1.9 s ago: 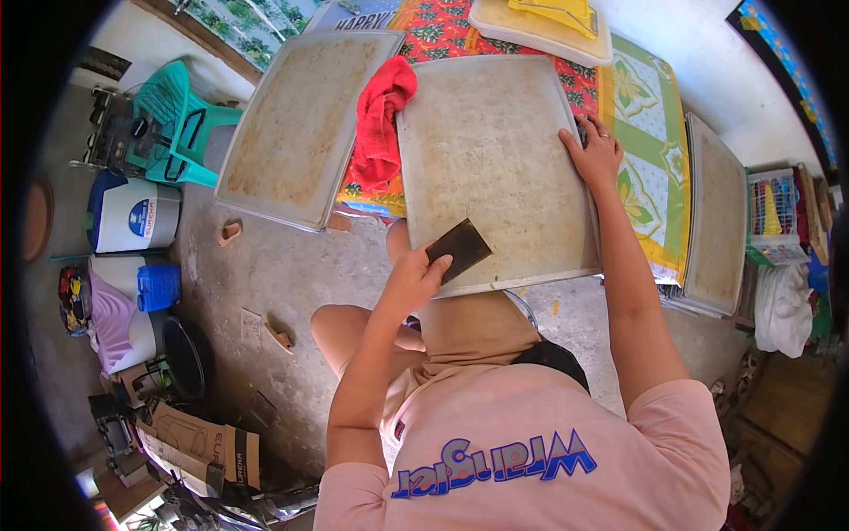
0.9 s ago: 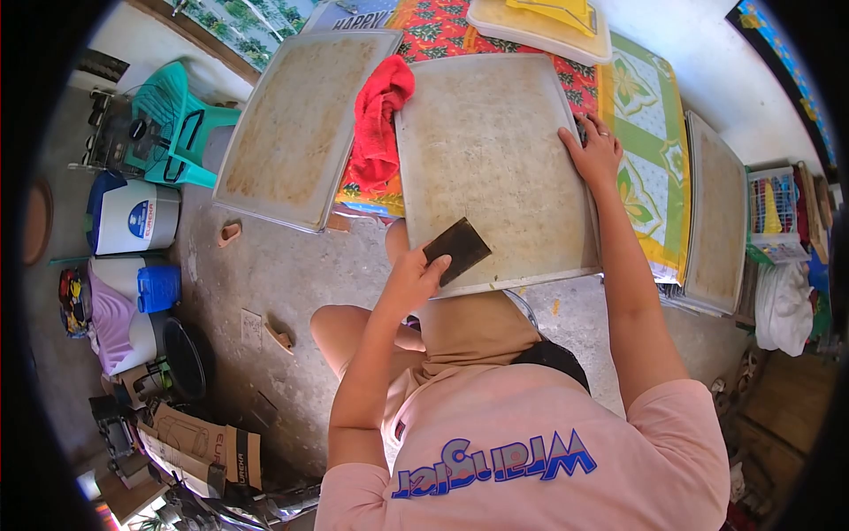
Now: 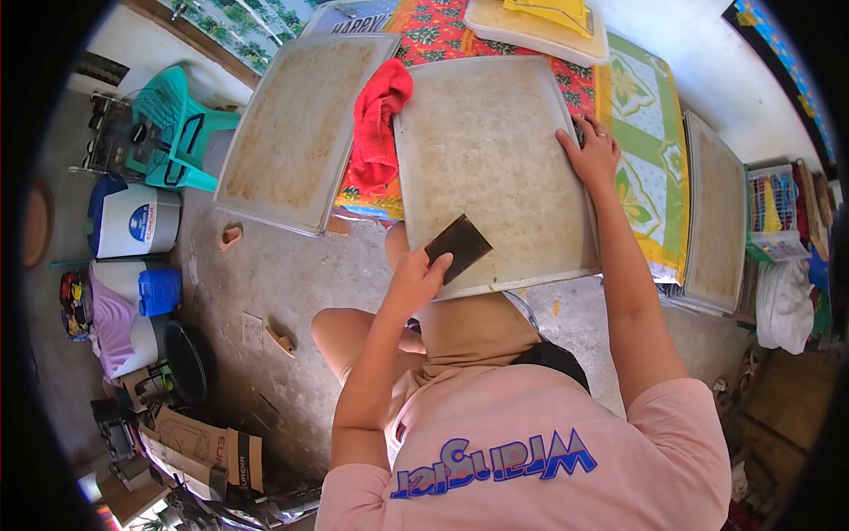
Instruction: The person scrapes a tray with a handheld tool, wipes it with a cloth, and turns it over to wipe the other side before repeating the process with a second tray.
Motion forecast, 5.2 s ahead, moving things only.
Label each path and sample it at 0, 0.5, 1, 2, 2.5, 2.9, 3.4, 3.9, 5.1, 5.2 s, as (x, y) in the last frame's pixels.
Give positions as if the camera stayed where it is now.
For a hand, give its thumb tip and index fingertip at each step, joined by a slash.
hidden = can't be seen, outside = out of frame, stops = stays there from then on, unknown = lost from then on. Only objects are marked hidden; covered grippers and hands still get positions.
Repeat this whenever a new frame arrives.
dark metal scraper: (458, 248) (458, 249) (453, 252) (456, 252) (462, 260) (457, 263) (440, 257) (444, 253) (403, 251) (407, 258)
left hand: (449, 255)/(450, 256) (450, 257)/(452, 255) (443, 262)/(449, 255) (448, 261)/(452, 254) (449, 263)/(454, 255) (440, 264)/(443, 255) (430, 259)/(433, 252) (432, 262)/(435, 256) (397, 263)/(399, 262) (397, 263)/(398, 262)

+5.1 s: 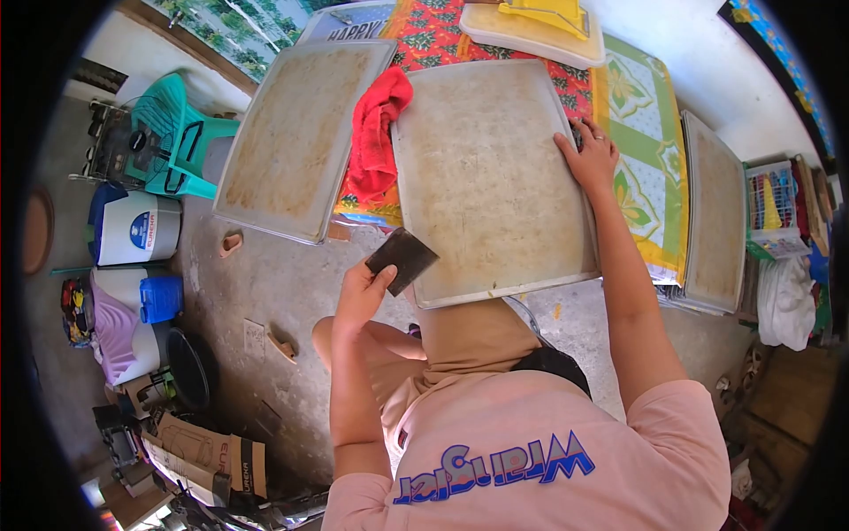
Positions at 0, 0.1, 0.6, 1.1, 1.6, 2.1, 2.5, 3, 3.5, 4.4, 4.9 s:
dark metal scraper: (402, 259) (407, 266) (391, 243) (400, 214) (443, 212) (485, 219) (474, 195) (488, 178) (520, 203) (547, 230) (553, 231)
left hand: (396, 270)/(398, 270) (396, 271)/(398, 270) (387, 250)/(390, 251) (398, 221)/(397, 221) (436, 220)/(434, 218) (473, 221)/(467, 222) (466, 201)/(460, 204) (482, 190)/(475, 191) (509, 211)/(502, 210) (538, 229)/(533, 224) (544, 238)/(536, 231)

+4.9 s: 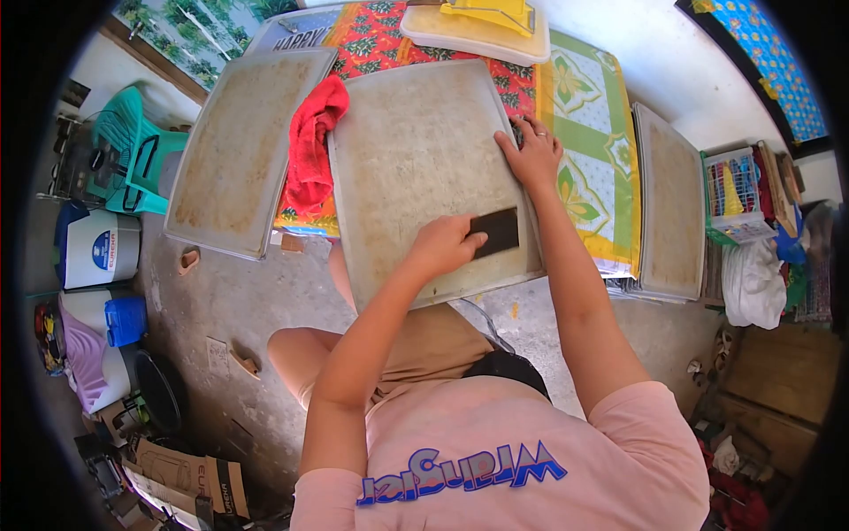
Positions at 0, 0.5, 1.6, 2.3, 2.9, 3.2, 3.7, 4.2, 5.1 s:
dark metal scraper: (492, 232) (442, 236) (453, 239) (336, 192) (316, 165) (346, 162) (342, 195) (408, 102) (459, 65)
left hand: (482, 240)/(475, 234) (430, 238)/(420, 243) (441, 240)/(432, 242) (338, 198)/(336, 205) (314, 170)/(303, 184) (342, 166)/(338, 164) (344, 199)/(344, 205) (408, 105)/(405, 118) (457, 68)/(453, 81)

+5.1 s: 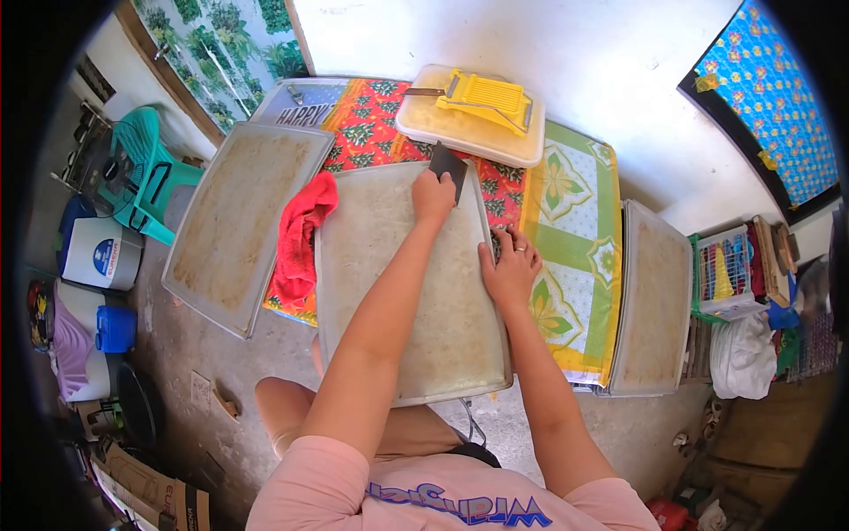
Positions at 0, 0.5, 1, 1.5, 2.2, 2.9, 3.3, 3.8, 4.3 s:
dark metal scraper: (448, 169) (422, 204) (289, 333) (287, 324) (307, 299) (306, 296) stops
red cloth: (301, 235) (301, 235) (301, 235) (292, 228) (342, 169) (458, 165) (500, 269) (525, 416) (488, 199)
metal baking tray: (410, 281) (407, 284) (391, 288) (391, 288) (400, 281) (399, 285) (401, 292) (402, 296) (404, 287)
left hand: (445, 172)/(441, 184) (418, 213)/(410, 221) (290, 338)/(296, 346) (282, 333)/(291, 332) (326, 320)/(302, 315) (329, 320)/(292, 312) (327, 318)/(289, 308) (318, 308)/(288, 298) (330, 331)/(309, 312)
right hand: (485, 249)/(498, 232) (485, 247)/(500, 232) (426, 235)/(433, 224) (291, 226)/(284, 209) (313, 204)/(319, 183) (428, 177)/(445, 158) (469, 294)/(483, 274) (519, 394)/(529, 385) (477, 190)/(501, 178)

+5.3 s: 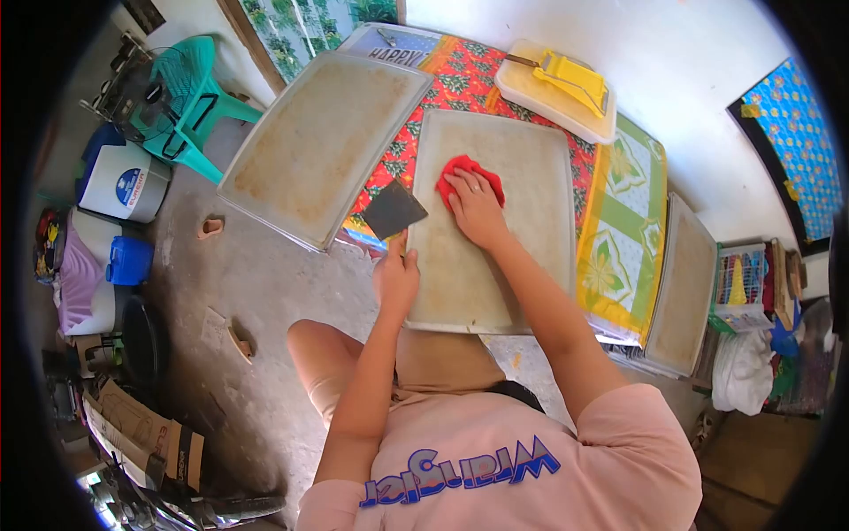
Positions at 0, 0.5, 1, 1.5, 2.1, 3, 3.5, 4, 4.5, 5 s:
dark metal scraper: (394, 211) (394, 209) (393, 209) (392, 210) (370, 269) (384, 265) (397, 258) (421, 289) (430, 266) (426, 267)
red cloth: (468, 182) (551, 355) (503, 163) (452, 119) (448, 129) (526, 321) (561, 318) (444, 274) (509, 240) (450, 275)
left hand: (411, 254)/(403, 236) (413, 250)/(405, 234) (387, 269)/(377, 261) (380, 234)/(382, 241) (371, 301)/(380, 301) (381, 293)/(393, 284) (386, 293)/(385, 295) (421, 297)/(425, 301) (408, 301)/(408, 300) (445, 332)/(445, 328)
right hand: (453, 196)/(450, 178) (556, 347)/(549, 334) (509, 146)/(508, 131) (422, 128)/(429, 108) (419, 143)/(428, 121) (522, 343)/(508, 330) (565, 336)/(562, 312) (443, 298)/(426, 277) (519, 234)/(509, 211) (458, 299)/(436, 293)

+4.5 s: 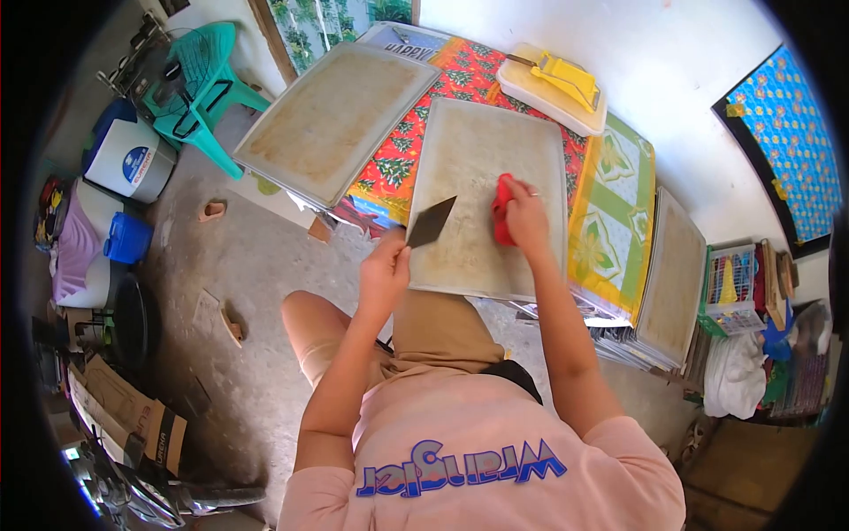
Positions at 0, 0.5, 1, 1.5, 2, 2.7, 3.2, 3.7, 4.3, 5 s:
dark metal scraper: (430, 223) (427, 222) (424, 220) (382, 201) (380, 200) (382, 172) stops
red cloth: (504, 210) (448, 235) (484, 203) (501, 156) (532, 274) (479, 153) (442, 152) (492, 288) (519, 246) (516, 127)
left hand: (407, 254)/(407, 253) (440, 289)/(441, 285) (394, 256)/(395, 259) (360, 219)/(360, 222) (360, 226)/(364, 226) (418, 266)/(419, 253) (417, 266)/(419, 256) (418, 264)/(422, 255) (415, 261)/(418, 252) (411, 264)/(401, 245)
right hand: (513, 204)/(504, 183) (454, 259)/(434, 252) (490, 203)/(480, 179) (483, 158)/(484, 137) (530, 298)/(520, 285) (476, 146)/(474, 125) (419, 174)/(420, 153) (486, 314)/(469, 303) (531, 271)/(527, 247) (497, 117)/(502, 106)

